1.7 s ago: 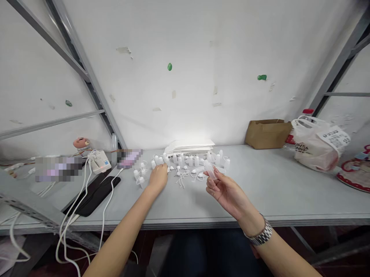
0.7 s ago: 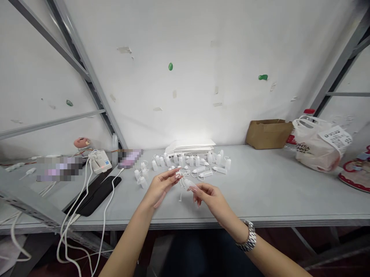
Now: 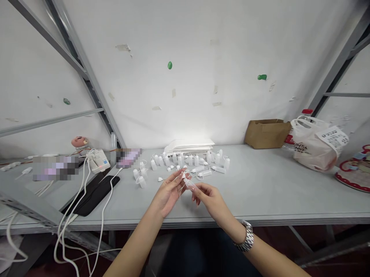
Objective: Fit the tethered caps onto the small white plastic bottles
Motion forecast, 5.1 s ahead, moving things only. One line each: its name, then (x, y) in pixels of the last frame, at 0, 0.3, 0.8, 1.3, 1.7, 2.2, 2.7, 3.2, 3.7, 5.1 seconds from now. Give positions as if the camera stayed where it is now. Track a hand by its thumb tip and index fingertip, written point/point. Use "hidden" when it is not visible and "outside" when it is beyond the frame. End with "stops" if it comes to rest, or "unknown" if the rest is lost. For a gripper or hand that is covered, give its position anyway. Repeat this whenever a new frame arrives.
small translucent white bottle: (190, 184) (191, 185) (192, 187) (195, 187) (195, 191) (193, 187) (195, 186) (195, 187) (196, 188) (196, 179)
white nozzle cap: (184, 176) (185, 181) (185, 181) (187, 182) (188, 183) (188, 182) (188, 181) (188, 182) (189, 182) (192, 173)
left hand: (183, 176)/(184, 169) (184, 176)/(185, 176) (184, 176)/(185, 177) (185, 178)/(184, 178) (186, 179)/(186, 179) (185, 178)/(185, 179) (185, 178)/(185, 179) (186, 179)/(186, 178) (188, 180)/(188, 179) (184, 176)/(185, 170)
right hand: (191, 186)/(189, 193) (191, 186)/(188, 189) (192, 190)/(190, 191) (193, 190)/(190, 189) (200, 180)/(193, 198) (193, 195)/(192, 185) (198, 181)/(197, 190) (197, 182)/(191, 187) (197, 181)/(192, 196) (200, 181)/(193, 187)

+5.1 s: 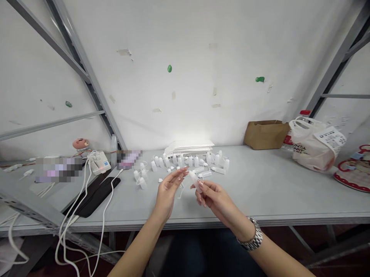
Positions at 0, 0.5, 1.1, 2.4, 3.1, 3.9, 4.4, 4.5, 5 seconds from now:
small translucent white bottle: (195, 180) (199, 176) (203, 186) (203, 193) (200, 196) (235, 165) stops
white nozzle cap: (191, 174) (196, 171) (191, 184) (190, 192) (190, 195) hidden hidden hidden hidden
left hand: (184, 177)/(185, 171) (191, 192)/(196, 186) (183, 184)/(189, 185) (183, 192)/(192, 194) (181, 194)/(194, 196) (168, 178)/(168, 175) (167, 179)/(168, 176) (164, 179)/(167, 175) (170, 181)/(171, 178)
right hand: (200, 181)/(193, 188) (202, 179)/(200, 185) (204, 191)/(199, 186) (204, 196)/(198, 192) (201, 201)/(194, 197) (230, 168)/(237, 171) (236, 151)/(236, 149) (229, 148)/(229, 147) (221, 148)/(221, 150)

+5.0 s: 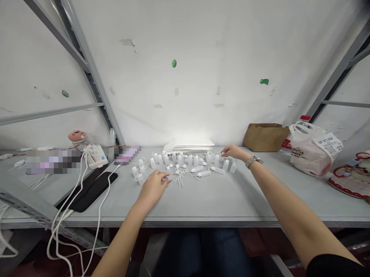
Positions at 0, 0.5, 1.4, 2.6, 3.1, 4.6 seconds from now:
small translucent white bottle: (223, 153) (235, 150) (211, 177) (201, 202) (204, 200) (198, 192)
thin white tether strap with ring: hidden hidden (175, 174) (191, 192) hidden (190, 182)
left hand: (169, 179)/(170, 176) (179, 172)/(182, 171) (173, 170)/(172, 168) (193, 183)/(195, 183) (201, 191)/(198, 183) (188, 181)/(194, 180)
right hand: (221, 148)/(221, 150) (242, 148)/(241, 150) (211, 171)/(211, 174) (201, 176)/(191, 203) (202, 175)/(202, 204) (196, 199)/(194, 188)

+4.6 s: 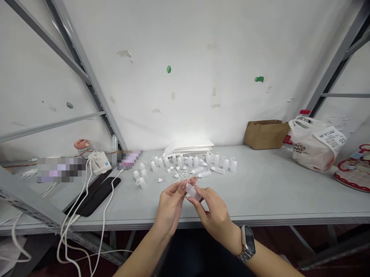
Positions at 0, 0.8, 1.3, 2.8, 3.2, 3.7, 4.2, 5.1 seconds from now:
thin white tether strap with ring: (187, 182) (181, 187) (183, 189) (186, 184) (184, 183) (185, 186) (184, 184) (184, 183)
left hand: (185, 182)/(191, 180) (183, 187)/(186, 186) (185, 183)/(189, 183) (188, 184)/(194, 187) (184, 182)/(190, 182) (185, 182)/(192, 184) (184, 181)/(192, 181) (185, 180)/(192, 179)
right hand: (194, 200)/(191, 188) (191, 196)/(189, 200) (194, 189)/(190, 201) (187, 198)/(193, 212) (191, 198)/(186, 191) (192, 191)/(198, 207) (189, 194)/(187, 192) (193, 186)/(185, 200)

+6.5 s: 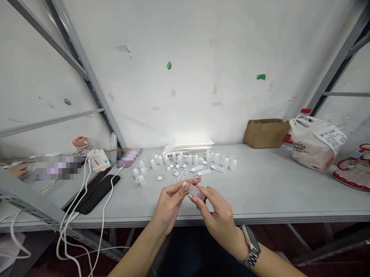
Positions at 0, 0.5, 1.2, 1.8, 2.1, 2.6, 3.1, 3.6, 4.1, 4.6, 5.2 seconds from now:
small translucent white bottle: (195, 192) (192, 189) (190, 193) (191, 191) (192, 188) (190, 188) (192, 179) (189, 187) (191, 191) (190, 190) (192, 193)
thin white tether strap with ring: (187, 185) (184, 183) (182, 186) (184, 185) (183, 184) (184, 181) (185, 172) (182, 180) (185, 184) (183, 183) (184, 186)
left hand: (189, 183)/(197, 182) (183, 181)/(188, 180) (183, 183)/(189, 186) (183, 180)/(189, 181) (184, 181)/(193, 181) (184, 179)/(188, 179) (161, 167)/(175, 164) (181, 176)/(187, 177) (185, 178)/(191, 182) (180, 178)/(191, 177) (187, 183)/(194, 185)
right hand: (196, 198)/(191, 190) (193, 189)/(187, 193) (193, 193)/(189, 199) (191, 197)/(188, 189) (192, 189)/(190, 195) (192, 187)/(187, 189) (200, 179)/(193, 188) (193, 185)/(186, 195) (190, 193)/(187, 201) (196, 186)/(192, 202) (191, 198)/(187, 205)

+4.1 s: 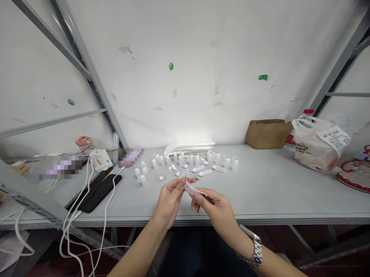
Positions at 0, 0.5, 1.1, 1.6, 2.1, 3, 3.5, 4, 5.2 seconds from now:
small translucent white bottle: (193, 191) (191, 190) (193, 193) (191, 191) (193, 195) (192, 187) (200, 175) (198, 178) (190, 186)
thin white tether strap with ring: (186, 184) (184, 183) (186, 186) (185, 182) (187, 187) (185, 181) (194, 171) (192, 173) (186, 183)
white nozzle cap: (161, 178) (161, 178) (161, 178) (161, 178) (161, 178) (161, 178) (164, 179) (164, 180) (184, 179)
left hand: (186, 178)/(192, 182) (182, 178)/(193, 177) (188, 183)/(196, 185) (185, 179)/(194, 182) (187, 182)/(192, 183) (182, 175)/(195, 178) (161, 180)/(166, 174) (163, 179)/(169, 175) (182, 176)/(185, 170)
right hand: (192, 193)/(189, 201) (197, 186)/(193, 202) (193, 198)/(188, 205) (192, 195)/(187, 192) (195, 201)/(192, 195) (196, 189)/(190, 190) (206, 177)/(200, 180) (202, 178)/(198, 183) (194, 185)/(189, 189)

